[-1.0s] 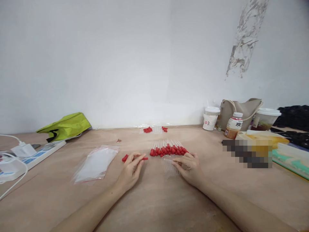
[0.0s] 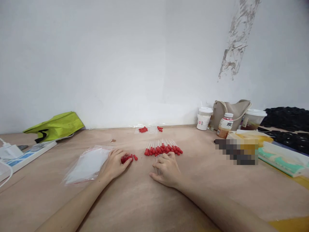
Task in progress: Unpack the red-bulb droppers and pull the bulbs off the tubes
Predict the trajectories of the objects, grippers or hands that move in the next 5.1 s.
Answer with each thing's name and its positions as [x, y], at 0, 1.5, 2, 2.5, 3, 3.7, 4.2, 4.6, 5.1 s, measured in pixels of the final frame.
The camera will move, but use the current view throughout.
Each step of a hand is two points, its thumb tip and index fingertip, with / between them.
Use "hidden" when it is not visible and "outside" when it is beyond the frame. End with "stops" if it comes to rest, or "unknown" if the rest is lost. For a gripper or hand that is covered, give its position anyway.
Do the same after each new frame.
red rubber bulb: [146, 152] [143, 153] [153, 169] [151, 175] [141, 170] [118, 152] [118, 158] hidden hidden
clear dropper tube: [149, 146] [149, 146] [163, 169] [160, 175] [168, 169] [165, 160] [164, 166] hidden hidden
left hand: [131, 158]/[131, 157] [141, 156]/[142, 149] [148, 172]/[151, 166] [152, 176]/[151, 178] [144, 171]/[145, 173] [121, 153]/[118, 151] [126, 156]/[126, 154] [126, 150]/[125, 151] [146, 153]/[143, 155]
right hand: [150, 175]/[155, 170] [171, 156]/[170, 155] [163, 170]/[159, 167] [161, 174]/[161, 176] [170, 167]/[169, 170] [169, 160]/[166, 160] [163, 168]/[163, 163] [167, 161]/[167, 159] [175, 155]/[175, 159]

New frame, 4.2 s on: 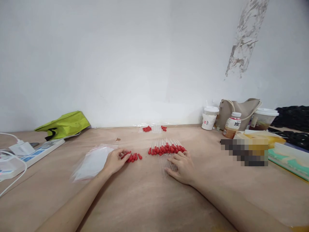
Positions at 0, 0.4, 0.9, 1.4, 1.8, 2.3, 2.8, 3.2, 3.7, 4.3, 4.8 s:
red rubber bulb: [150, 151] [150, 151] [149, 150] [150, 162] [154, 169] [156, 171] [156, 173] [148, 163] [123, 150] [123, 156] [124, 157]
clear dropper tube: [152, 145] [152, 145] [152, 144] [161, 154] [166, 169] [165, 171] [165, 174] [173, 155] [173, 162] [171, 166] hidden
left hand: [131, 154]/[130, 153] [131, 149]/[130, 150] [150, 152]/[147, 154] [146, 167]/[147, 165] [149, 171]/[152, 170] [157, 172]/[157, 169] [154, 172]/[154, 176] [144, 164]/[150, 161] [122, 151]/[120, 147] [127, 151]/[125, 152] [123, 147]/[123, 146]
right hand: [167, 168]/[168, 162] [172, 160]/[171, 159] [180, 155]/[180, 158] [174, 162]/[173, 150] [166, 171]/[163, 165] [165, 171]/[163, 170] [166, 173]/[168, 176] [178, 156]/[175, 156] [175, 159]/[173, 160] [168, 170]/[170, 162] [178, 155]/[177, 158]

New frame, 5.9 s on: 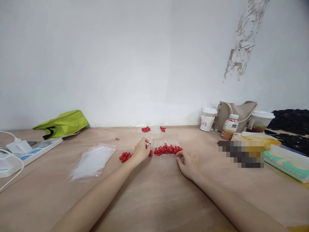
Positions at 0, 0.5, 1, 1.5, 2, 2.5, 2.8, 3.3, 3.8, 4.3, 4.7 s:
red rubber bulb: [150, 153] [150, 168] [152, 170] [143, 170] [117, 147] [119, 157] stops
clear dropper tube: [152, 144] [161, 168] [161, 170] [167, 165] [176, 157] [170, 163] [169, 166] hidden hidden hidden hidden
red rubber bulb: hidden [145, 152] [145, 152] [145, 152] [145, 152] [145, 152] [145, 152] [147, 151] [142, 149] [148, 166] [152, 169]
clear dropper tube: hidden [149, 145] [149, 145] [149, 145] [149, 145] [149, 145] [149, 145] [151, 144] [148, 143] [160, 166] [161, 170]
left hand: [149, 145]/[149, 143] [147, 171]/[148, 170] [153, 172]/[155, 170] [143, 170]/[146, 172] [116, 149]/[114, 144] [119, 154]/[119, 157] [117, 153]/[118, 156] [147, 151]/[143, 152] [142, 149]/[141, 151] [149, 167]/[148, 167] [155, 172]/[154, 167]
right hand: [179, 158]/[177, 157] [167, 170]/[165, 161] [162, 170]/[161, 170] [172, 164]/[170, 166] [179, 157]/[175, 156] [171, 162]/[170, 161] [167, 165]/[170, 161] [179, 156]/[176, 158] [178, 156]/[175, 157] [164, 169]/[161, 162] [162, 169]/[160, 169]

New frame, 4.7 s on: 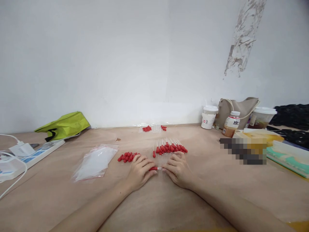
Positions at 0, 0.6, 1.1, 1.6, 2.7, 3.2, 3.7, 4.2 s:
red rubber bulb: [154, 168] [147, 168] [119, 147] [119, 155] [120, 158] hidden hidden hidden
clear dropper tube: [163, 169] [170, 163] [173, 155] [170, 163] hidden hidden hidden hidden
red rubber bulb: [154, 154] [154, 154] [154, 154] [154, 154] [154, 154] [151, 157] [156, 165] [156, 170]
clear dropper tube: [154, 146] [154, 146] [154, 146] [154, 146] [154, 146] [161, 150] [167, 165] [165, 170]
left hand: [157, 171]/[157, 166] [146, 167]/[149, 168] [119, 149]/[116, 144] [125, 153]/[122, 153] [156, 158]/[151, 157] [147, 157]/[147, 158] [151, 165]/[153, 165] [156, 170]/[156, 172]
right hand: [164, 168]/[162, 168] [174, 162]/[172, 164] [178, 154]/[174, 154] [167, 164]/[168, 161] [181, 155]/[180, 158] [180, 153]/[178, 151] [169, 166]/[165, 163] [168, 169]/[166, 170]

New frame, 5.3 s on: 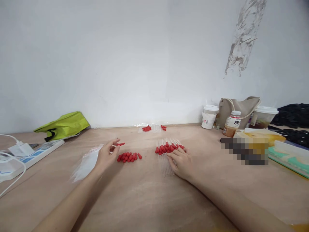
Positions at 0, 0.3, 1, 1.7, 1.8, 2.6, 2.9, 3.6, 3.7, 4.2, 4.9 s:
red rubber bulb: [121, 144] [122, 151] [118, 157] [118, 158] [118, 158] hidden hidden hidden hidden hidden hidden
red rubber bulb: hidden hidden [157, 150] [159, 148] [159, 148] [154, 162] [156, 166] [156, 171] [155, 171] [138, 150] [122, 149]
clear dropper tube: hidden hidden [158, 143] [160, 141] [161, 141] [164, 162] [167, 166] [164, 171] [164, 171] [175, 153] [170, 163]
left hand: [120, 145]/[120, 139] [121, 151]/[121, 148] [119, 146]/[120, 146] [165, 149]/[164, 147] [164, 147]/[164, 145] [150, 164]/[153, 162] [154, 168]/[158, 163] [156, 171]/[156, 174] [155, 171]/[156, 174] [135, 153]/[139, 148] [124, 151]/[122, 148]
right hand: [170, 157]/[167, 156] [164, 166]/[165, 159] [176, 155]/[177, 159] [169, 177]/[168, 155] [170, 177]/[169, 155] [168, 167]/[165, 157] [166, 168]/[162, 165] [166, 172]/[166, 172] [167, 172]/[167, 172] [178, 153]/[175, 153] [167, 168]/[169, 159]

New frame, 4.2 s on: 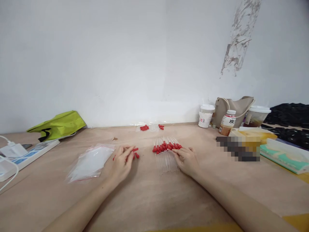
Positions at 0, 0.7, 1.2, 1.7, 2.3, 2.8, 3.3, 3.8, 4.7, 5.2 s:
red rubber bulb: [135, 150] [119, 149] [115, 154] [114, 155] [114, 157] hidden hidden hidden hidden hidden
clear dropper tube: [172, 152] [167, 162] hidden hidden hidden hidden hidden hidden hidden hidden
red rubber bulb: hidden hidden hidden [154, 150] [154, 150] [154, 148] [151, 158] [157, 162] [155, 170] [156, 172]
clear dropper tube: hidden hidden hidden [155, 143] [155, 143] [157, 142] [162, 151] [167, 162] [164, 169] [163, 171]
left hand: [132, 152]/[136, 147] [121, 150]/[119, 147] [118, 149]/[115, 151] [114, 147]/[115, 151] [149, 152]/[147, 150] [155, 148]/[154, 147] [148, 161]/[149, 160] [152, 164]/[155, 164] [155, 170]/[153, 175] [154, 172]/[155, 175]
right hand: [175, 152]/[172, 151] [165, 167]/[167, 157] [165, 167]/[167, 157] [165, 165]/[168, 157] [179, 149]/[180, 157] [179, 148]/[179, 157] [169, 163]/[167, 151] [168, 162]/[165, 160] [167, 168]/[168, 170] [168, 169]/[168, 171]

